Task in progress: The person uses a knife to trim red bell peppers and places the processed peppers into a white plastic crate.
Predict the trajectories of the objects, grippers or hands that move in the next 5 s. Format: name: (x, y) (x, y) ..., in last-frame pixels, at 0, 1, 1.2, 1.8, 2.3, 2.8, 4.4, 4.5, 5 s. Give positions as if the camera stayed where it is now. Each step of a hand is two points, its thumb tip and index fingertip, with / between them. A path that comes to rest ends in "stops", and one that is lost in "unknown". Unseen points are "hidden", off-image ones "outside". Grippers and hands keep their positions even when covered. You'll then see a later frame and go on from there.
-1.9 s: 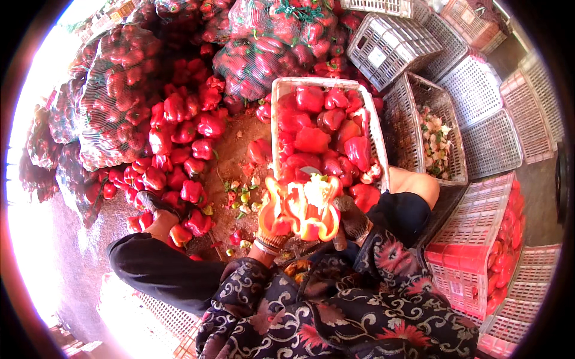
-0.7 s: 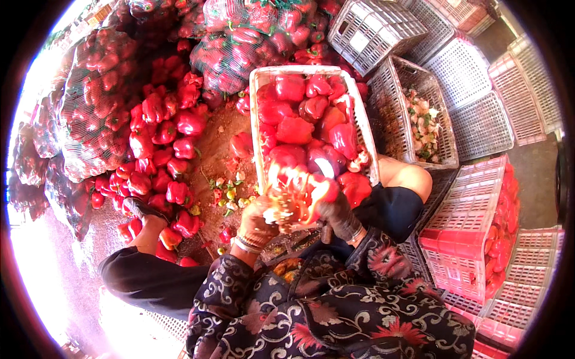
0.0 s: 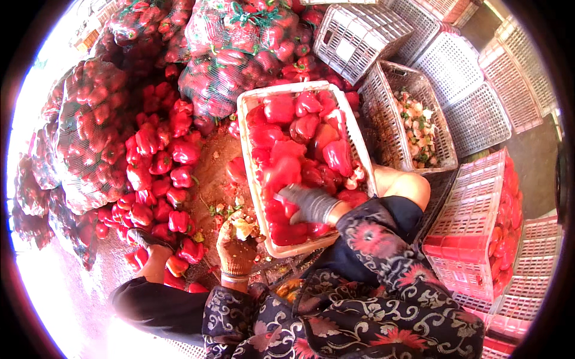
curved knife: (282, 198) (280, 151) (297, 153) (292, 155) (263, 159) (234, 206) (317, 193) (287, 202) (288, 214)
red bell pepper: (185, 153) (185, 153) (185, 153) (180, 170) (180, 191) (185, 245) (269, 229) (273, 237) (276, 231)
left hand: (226, 222)/(241, 212) (204, 219)/(201, 218) (204, 201)/(194, 195) (197, 189)/(190, 188) (210, 199)/(193, 184) (240, 220)/(189, 205) (279, 236)/(252, 207) (284, 236)/(256, 212) (276, 251)/(268, 221)
right hand: (293, 217)/(280, 189) (276, 158)/(279, 167) (293, 163)/(291, 171) (289, 163)/(286, 173) (263, 174)/(265, 182) (241, 225)/(250, 222) (294, 226)/(292, 203) (276, 233)/(272, 214) (286, 240)/(278, 226)

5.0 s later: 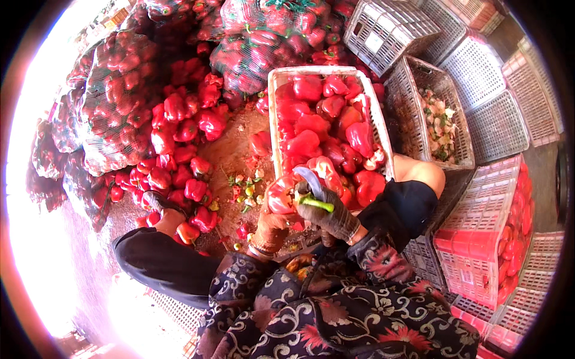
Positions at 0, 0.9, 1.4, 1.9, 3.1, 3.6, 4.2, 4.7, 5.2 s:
curved knife: (310, 180) (334, 176) (326, 142) (317, 114) (317, 164) (316, 162) (312, 163) (311, 150) (249, 168)
red bell pepper: (296, 191) (298, 193) (305, 172) (312, 169) stops
red bell pepper: (200, 166) (200, 166) (200, 166) (200, 166) (200, 172) (266, 75) (366, 71) stops
red-orange bell pepper: (261, 144) (261, 144) (261, 144) (261, 144) (261, 144) (261, 144) (268, 139) (232, 132) (219, 168)
left hand: (292, 217)/(288, 188) (269, 205)/(286, 183) (296, 191)/(296, 157) (301, 205)/(307, 193) (210, 171)/(199, 173) (238, 72)/(239, 66) (265, 143)/(259, 142) (229, 148)/(225, 139) (252, 180)/(206, 162)
right hand: (305, 204)/(299, 191) (329, 190)/(323, 197) (365, 170)/(373, 139) (321, 129)/(321, 128) (323, 170)/(325, 172) (318, 165)/(321, 168) (317, 165)/(320, 168) (314, 157)/(317, 157) (254, 190)/(256, 183)

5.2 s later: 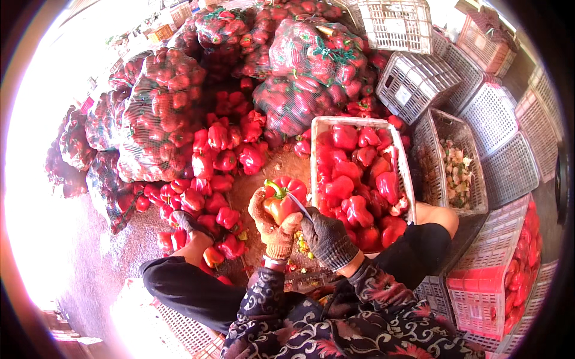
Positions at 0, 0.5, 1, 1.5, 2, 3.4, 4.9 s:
curved knife: (298, 204) (329, 199) (336, 215) (352, 212) (335, 204) (426, 197) (354, 227)
red-orange bell pepper: (284, 199) (285, 216) (323, 250) (309, 231) (308, 236) (314, 232) (326, 247)
left hand: (300, 214)/(259, 192) (288, 223)/(259, 197) (298, 248)/(309, 228) (313, 242)/(290, 211) (294, 245)/(263, 213) (270, 228)/(294, 223) (318, 245)/(308, 225)
right hand: (301, 223)/(302, 217) (311, 232)/(320, 207) (333, 256)/(327, 232) (338, 232)/(340, 221) (327, 229)/(320, 231) (407, 205)/(416, 182) (335, 248)/(340, 224)

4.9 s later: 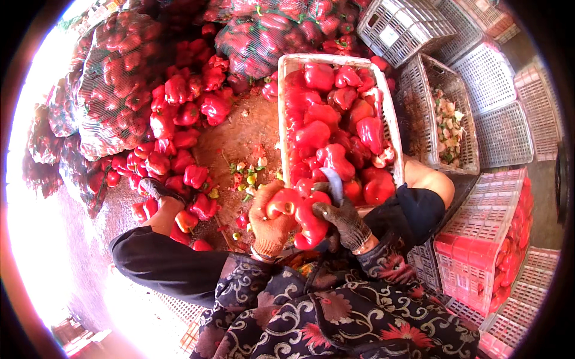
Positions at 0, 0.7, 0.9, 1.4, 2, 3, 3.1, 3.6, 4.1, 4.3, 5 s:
curved knife: (333, 183) (363, 121) (297, 163) (239, 204) (250, 193) (296, 181) (305, 186) (328, 189) (365, 174) (358, 179) (302, 201)
red-orange bell pepper: (297, 214) (273, 187) (258, 194) (249, 212) (241, 214) (271, 198) (281, 198) (304, 189) (331, 197) (327, 207) (293, 185)
left hand: (291, 205)/(278, 181) (278, 203)/(266, 171) (266, 211)/(245, 177) (256, 217)/(241, 194) (260, 227)/(216, 196) (260, 215)/(255, 194) (265, 205)/(263, 184) (314, 208)/(298, 173) (314, 211)/(310, 174) (312, 226)/(318, 192) (287, 206)/(281, 188)
right hand: (311, 210)/(316, 179) (355, 136)/(360, 116) (309, 172)/(300, 155) (265, 197)/(241, 171) (247, 212)/(245, 183) (280, 207)/(287, 179) (286, 205)/(290, 180) (307, 213)/(318, 171) (347, 210)/(341, 181) (342, 215)/(334, 187) (309, 220)/(315, 210)

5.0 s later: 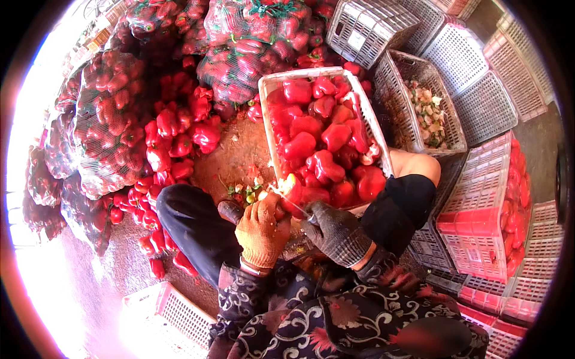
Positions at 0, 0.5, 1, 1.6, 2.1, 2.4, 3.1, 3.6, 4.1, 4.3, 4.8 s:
curved knife: (297, 207) (308, 211) (307, 190) (329, 157) (305, 142) (333, 140) (367, 135) (329, 149) (343, 157) (332, 166) (322, 102)
red-orange bell pepper: (287, 195) (293, 185) (289, 174) (297, 174) (294, 165) (314, 147) (339, 147) (316, 168) (288, 176) (290, 182) (263, 157)
left hand: (285, 215)/(277, 199) (292, 206)/(276, 192) (290, 183)/(279, 168) (275, 171)/(288, 168) (295, 174)/(294, 170) (309, 155)/(304, 149) (320, 151)/(316, 136) (318, 170)/(315, 155) (277, 163)/(281, 164) (275, 167)/(280, 170) (252, 141)/(257, 141)
right hand: (307, 223)/(312, 213) (310, 225)/(315, 215) (312, 211)/(317, 200) (328, 185)/(332, 176) (309, 167)/(310, 158) (324, 161)/(324, 150) (350, 143)/(349, 138) (322, 177)/(324, 161) (332, 180)/(334, 169) (324, 190)/(327, 177) (333, 129)/(333, 115)

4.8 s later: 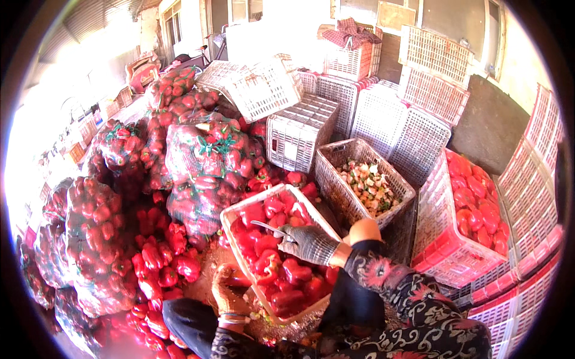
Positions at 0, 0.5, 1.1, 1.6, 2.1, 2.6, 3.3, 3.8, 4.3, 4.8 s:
curved knife: (268, 228) (275, 230) (264, 212) (275, 178) (287, 141) (300, 104) (346, 75) (448, 71) hidden hidden
red-orange bell pepper: (237, 280) hidden hidden hidden hidden hidden hidden (428, 142) (459, 166) (390, 174)
empty cream plastic crate: (261, 89) (261, 89) (261, 89) (257, 94) (271, 79) (298, 71) (361, 67) (421, 22) (446, 80) (449, 108)
left hand: (225, 270)/(229, 269) (242, 257)/(245, 256) (254, 277)/(260, 272) (262, 250)/(268, 248) (257, 199)/(261, 198) (291, 155)/(294, 155) (328, 153)/(336, 157) (428, 138)/(435, 138) (458, 160)/(464, 161) (387, 166)/(393, 172)
right hand: (282, 246)/(280, 235) (283, 238)/(281, 234) (273, 213)/(272, 213) (294, 119)/(294, 118) (298, 82)/(299, 82) (309, 107)/(312, 106) (361, 84)/(365, 80) (452, 72)/(456, 70) (505, 129)/(503, 123) (522, 158)/(521, 145)

